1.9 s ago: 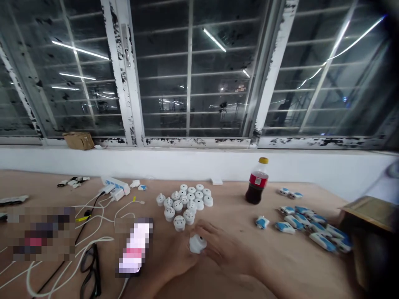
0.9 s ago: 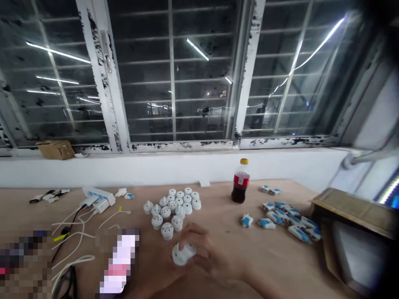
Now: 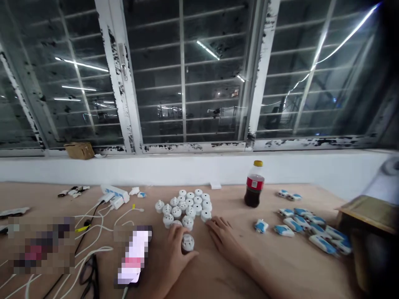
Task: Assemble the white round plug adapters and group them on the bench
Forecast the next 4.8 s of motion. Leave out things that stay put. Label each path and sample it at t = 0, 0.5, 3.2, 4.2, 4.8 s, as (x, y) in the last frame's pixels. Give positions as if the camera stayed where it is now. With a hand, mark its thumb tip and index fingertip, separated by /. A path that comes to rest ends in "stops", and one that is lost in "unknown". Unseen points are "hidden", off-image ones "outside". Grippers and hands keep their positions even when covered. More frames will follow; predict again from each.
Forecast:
white round adapter base: (188, 243) (187, 236) (197, 244) (201, 247) (197, 245)
white round adapter cap: (206, 216) (206, 216) hidden (209, 246) (204, 245)
left hand: (192, 252)/(190, 235) (185, 250)/(187, 229) (206, 253)/(201, 234) (204, 257)/(205, 238) (196, 253)/(202, 235)

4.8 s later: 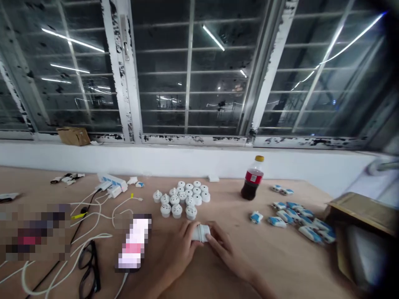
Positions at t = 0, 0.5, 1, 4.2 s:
left hand: (195, 240)/(201, 224) (198, 242)/(203, 225) (199, 241)/(203, 229) (199, 246)/(205, 232)
right hand: (207, 234)/(203, 234) (208, 229)/(203, 239) (208, 242)/(200, 230) (207, 233)/(204, 239)

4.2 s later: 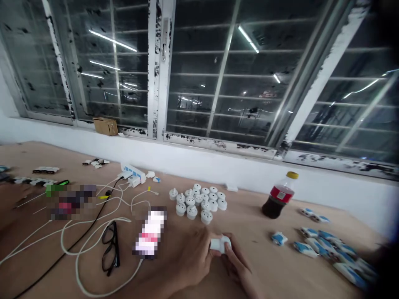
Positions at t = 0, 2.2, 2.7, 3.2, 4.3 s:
white round adapter base: (216, 244) (261, 228) stops
white round adapter cap: (225, 245) (262, 221) stops
white round adapter base: (206, 217) (203, 211) (207, 213) (218, 229) (222, 237)
white round adapter cap: (222, 204) (222, 203) (224, 211) (230, 232) (231, 242)
left hand: (214, 251)/(223, 240) (205, 213)/(204, 208) (208, 215)/(208, 207) (220, 230)/(224, 224) (218, 241)/(232, 231)
right hand: (225, 240)/(219, 246) (225, 212)/(223, 204) (223, 213)/(221, 207) (230, 235)/(225, 224) (233, 232)/(232, 254)

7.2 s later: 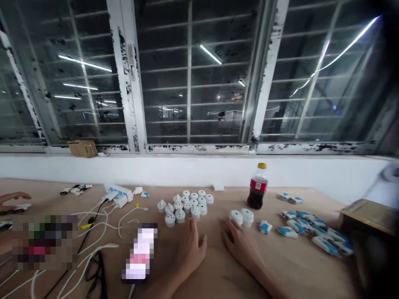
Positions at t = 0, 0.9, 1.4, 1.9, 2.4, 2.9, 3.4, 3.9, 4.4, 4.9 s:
white round adapter base: (196, 213) (201, 217) (197, 222) (202, 228) (205, 231) stops
white round adapter cap: (203, 208) (209, 214) (214, 222) (212, 228) (214, 232) (216, 234) (213, 231) (215, 233) stops
left hand: (203, 238)/(203, 225) (205, 223)/(200, 213) (204, 223)/(201, 217) (211, 235)/(205, 219) (210, 241)/(210, 223) (210, 242)/(213, 225) (210, 240)/(211, 223) (210, 240)/(213, 224) stops

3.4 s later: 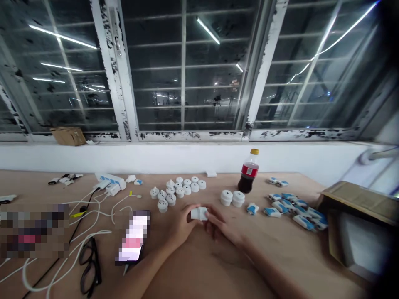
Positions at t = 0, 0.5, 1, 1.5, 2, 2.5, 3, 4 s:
right hand: (205, 210)/(203, 217) (205, 211)/(203, 217) (205, 212)/(203, 217) (206, 208)/(207, 224) (203, 214)/(202, 218) (202, 213)/(204, 219) (204, 212)/(207, 223) (203, 212)/(205, 215)

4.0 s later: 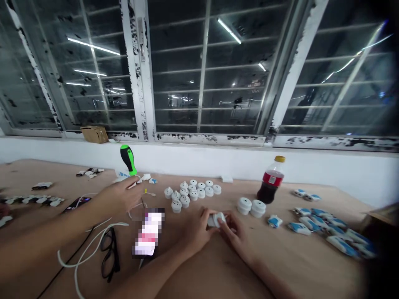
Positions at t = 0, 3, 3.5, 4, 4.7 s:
white round adapter base: (212, 220) hidden (238, 218) stops
white round adapter cap: (219, 219) hidden (239, 212) stops
white round adapter base: (185, 201) (185, 201) (189, 204) (192, 208) (199, 215)
white round adapter cap: (209, 191) hidden hidden hidden (202, 199)
right hand: (219, 217)/(220, 221) (203, 204)/(204, 204) (199, 207)/(196, 196) (203, 201)/(199, 192) (202, 198)/(201, 195)

